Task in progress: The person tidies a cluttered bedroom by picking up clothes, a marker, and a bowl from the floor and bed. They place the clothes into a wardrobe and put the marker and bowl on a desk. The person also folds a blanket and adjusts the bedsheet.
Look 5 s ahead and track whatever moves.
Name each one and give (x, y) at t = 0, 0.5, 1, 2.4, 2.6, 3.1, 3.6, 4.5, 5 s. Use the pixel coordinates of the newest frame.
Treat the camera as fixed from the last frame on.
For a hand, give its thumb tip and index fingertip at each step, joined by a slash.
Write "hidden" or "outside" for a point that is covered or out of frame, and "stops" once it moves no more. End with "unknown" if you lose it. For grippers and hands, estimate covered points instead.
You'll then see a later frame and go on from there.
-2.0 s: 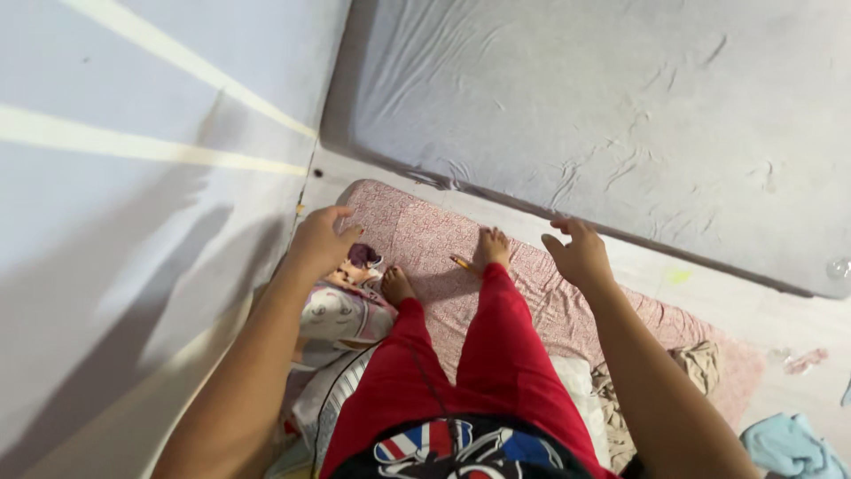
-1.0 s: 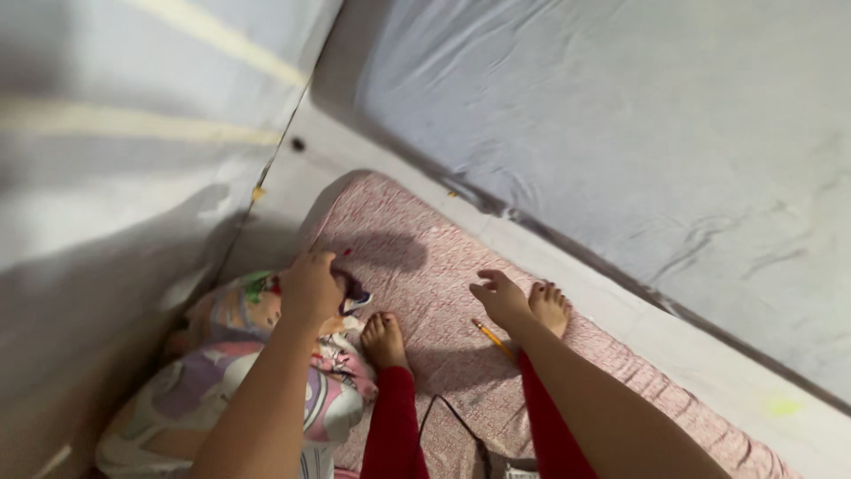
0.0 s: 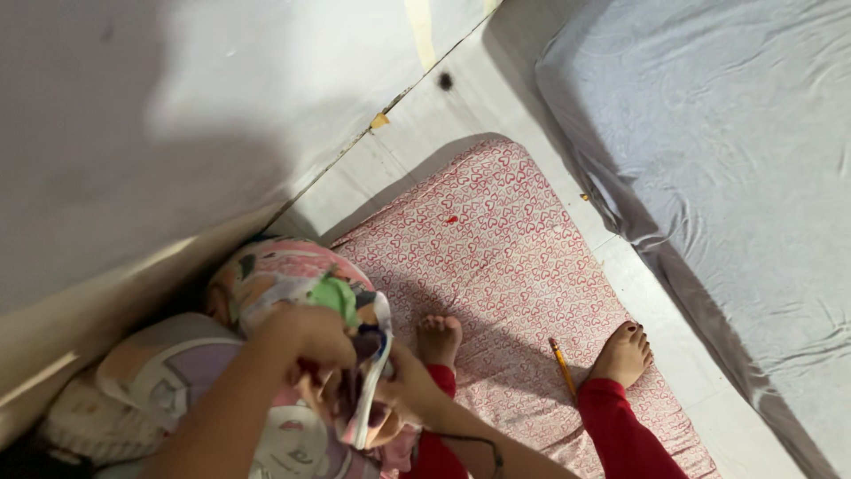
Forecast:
colorful cartoon-print pillow: (312, 303) (274, 385) (456, 225) (456, 225) (456, 225) (456, 225) hidden hidden hidden
light gray fitted bedsheet: (725, 186) (725, 186) (725, 186) (826, 190) outside outside outside outside outside
left hand: (339, 354)/(330, 352) (353, 352)/(336, 330) (428, 326)/(419, 306) (548, 204)/(543, 212) (602, 191)/(623, 210) (627, 119)/(635, 130) outside/(808, 140) unknown
right hand: (386, 379)/(384, 328) (464, 350)/(462, 312) (491, 301)/(491, 272) (696, 292)/(702, 295) (811, 362)/(818, 349) (829, 432)/(836, 447) outside unknown

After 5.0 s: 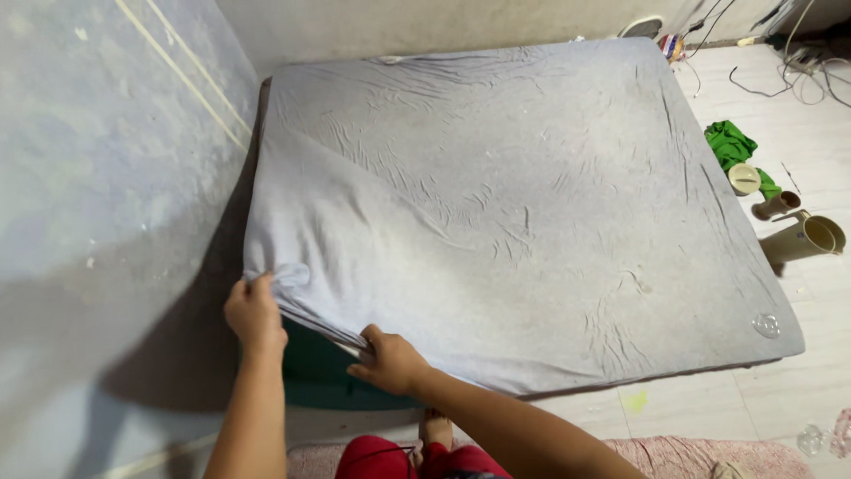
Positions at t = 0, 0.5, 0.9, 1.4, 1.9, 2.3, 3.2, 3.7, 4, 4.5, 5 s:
light gray fitted bedsheet: (499, 213) (478, 201) (525, 179) (595, 149) (588, 100) (549, 63) (631, 49) (672, 68) (757, 56) (762, 162) (737, 165)
left hand: (267, 276)/(267, 276) (343, 291)/(331, 283) (376, 269)/(355, 212) (449, 161)/(441, 166) (564, 164)/(559, 139) (397, 112)/(412, 97) (553, 124)/(595, 83) (582, 54)/(588, 52) (789, 194)/(814, 196) (641, 252)/(667, 259) (628, 222)/(636, 215)
right hand: (353, 371)/(370, 341) (381, 310)/(380, 308) (480, 291)/(473, 292) (632, 247)/(639, 246) (528, 167)/(530, 159) (573, 137)/(580, 130) (589, 135)/(597, 138) (683, 180)/(687, 185) (703, 199)/(729, 199) (761, 357)/(737, 329) (709, 236)/(666, 230)

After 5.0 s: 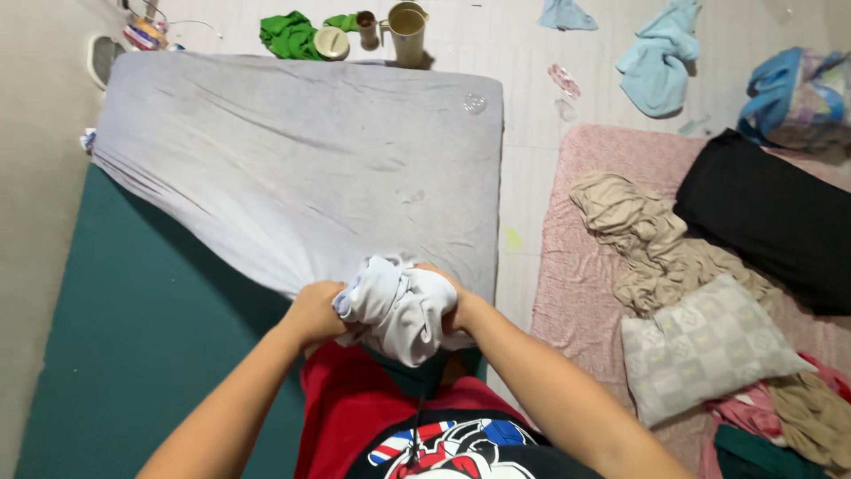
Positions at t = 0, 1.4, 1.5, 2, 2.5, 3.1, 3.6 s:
light gray fitted bedsheet: (332, 193) (159, 100) (157, 89) (158, 39) (177, 27) outside outside
left hand: (364, 318)/(357, 298) outside (28, 146)/(55, 106) outside outside outside outside
right hand: (406, 267)/(384, 284) (280, 201)/(282, 197) (234, 156)/(245, 159) (204, 120)/(209, 69) (303, 52)/(310, 51) outside (353, 47)/(353, 36)

